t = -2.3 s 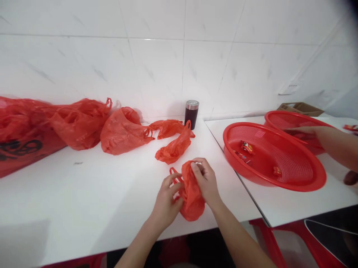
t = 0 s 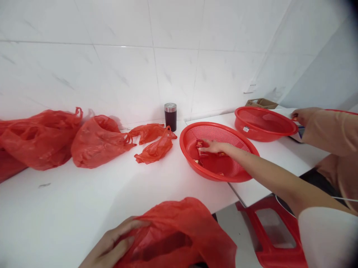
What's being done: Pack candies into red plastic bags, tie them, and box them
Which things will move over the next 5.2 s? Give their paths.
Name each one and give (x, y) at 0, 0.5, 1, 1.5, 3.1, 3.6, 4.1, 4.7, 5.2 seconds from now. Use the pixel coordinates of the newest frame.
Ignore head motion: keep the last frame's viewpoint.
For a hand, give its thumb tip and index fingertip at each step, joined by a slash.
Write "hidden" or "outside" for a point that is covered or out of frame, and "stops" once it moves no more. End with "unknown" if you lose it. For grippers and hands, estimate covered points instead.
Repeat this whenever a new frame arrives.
red plastic bag: (166, 209) (168, 208) (169, 205) (172, 198) (163, 201) (144, 216) (142, 217) (131, 220) (110, 218)
handful of red wrapped candies: (201, 150) (198, 157) (198, 151) (174, 142) (145, 210) (134, 221) (135, 217) (134, 210) hidden
red and gold wrapped candy: (221, 174) (221, 174) (221, 174) hidden hidden (145, 217) (150, 209) (155, 202) hidden
right hand: (198, 148)/(202, 137) (199, 164)/(193, 155) (202, 155)/(198, 152) (177, 152)/(177, 145) unknown

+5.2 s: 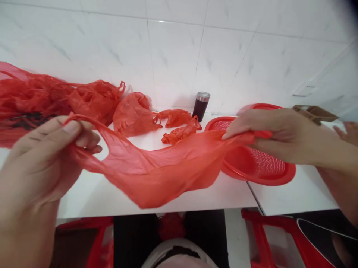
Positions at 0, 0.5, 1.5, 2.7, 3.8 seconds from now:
red plastic bag: (162, 173) (162, 151) (151, 185) (160, 183) (160, 162)
left hand: (82, 124)/(83, 128) (100, 111)/(105, 102) (161, 171)/(164, 176) (146, 160)/(149, 163) (133, 156)/(134, 163)
right hand: (240, 137)/(225, 143) (234, 108)/(219, 111) (176, 187)/(155, 191) (167, 160)/(165, 164) (192, 148)/(188, 149)

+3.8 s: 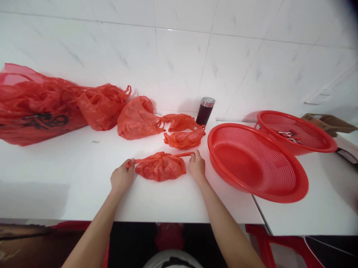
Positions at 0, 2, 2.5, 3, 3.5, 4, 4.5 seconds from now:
red plastic bag: (161, 167) (74, 170) stops
red plastic bag: (185, 138) (185, 138) (185, 138) (159, 150) (156, 200) (151, 207) (164, 214)
red plastic colander with white sticker: (295, 132) (303, 132) (286, 144) (252, 166) (246, 158) stops
handful of red and white wrapped candies: (289, 136) hidden hidden (254, 152) (245, 154) stops
left hand: (133, 160)/(134, 166) (218, 179)/(206, 168) (243, 175)/(234, 157) (170, 166)/(169, 160) (142, 183)/(144, 175) (131, 192)/(136, 183) (146, 197)/(147, 182)
right hand: (193, 155)/(190, 156) (311, 136)/(314, 146) unknown

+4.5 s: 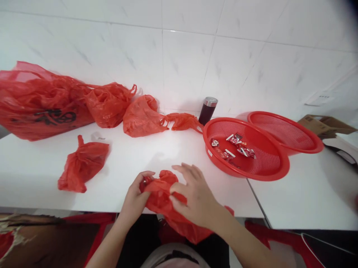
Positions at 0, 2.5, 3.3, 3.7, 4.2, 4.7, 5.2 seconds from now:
red plastic bag: (171, 205) (187, 187) (185, 187) (185, 188) (183, 189) (181, 187) (182, 182)
handful of red wrapped candies: (225, 156) hidden (180, 175) (185, 174) (185, 173) (181, 173) (167, 175)
handful of red and white wrapped candies: (215, 143) (215, 143) (215, 143) (218, 145) (221, 147) (215, 144) (179, 168)
left hand: (154, 189)/(154, 175) (157, 176)/(151, 158) (163, 177)/(156, 160) (157, 177)/(151, 161) (141, 180)/(124, 159) (144, 190)/(146, 182) (153, 168)/(144, 151)

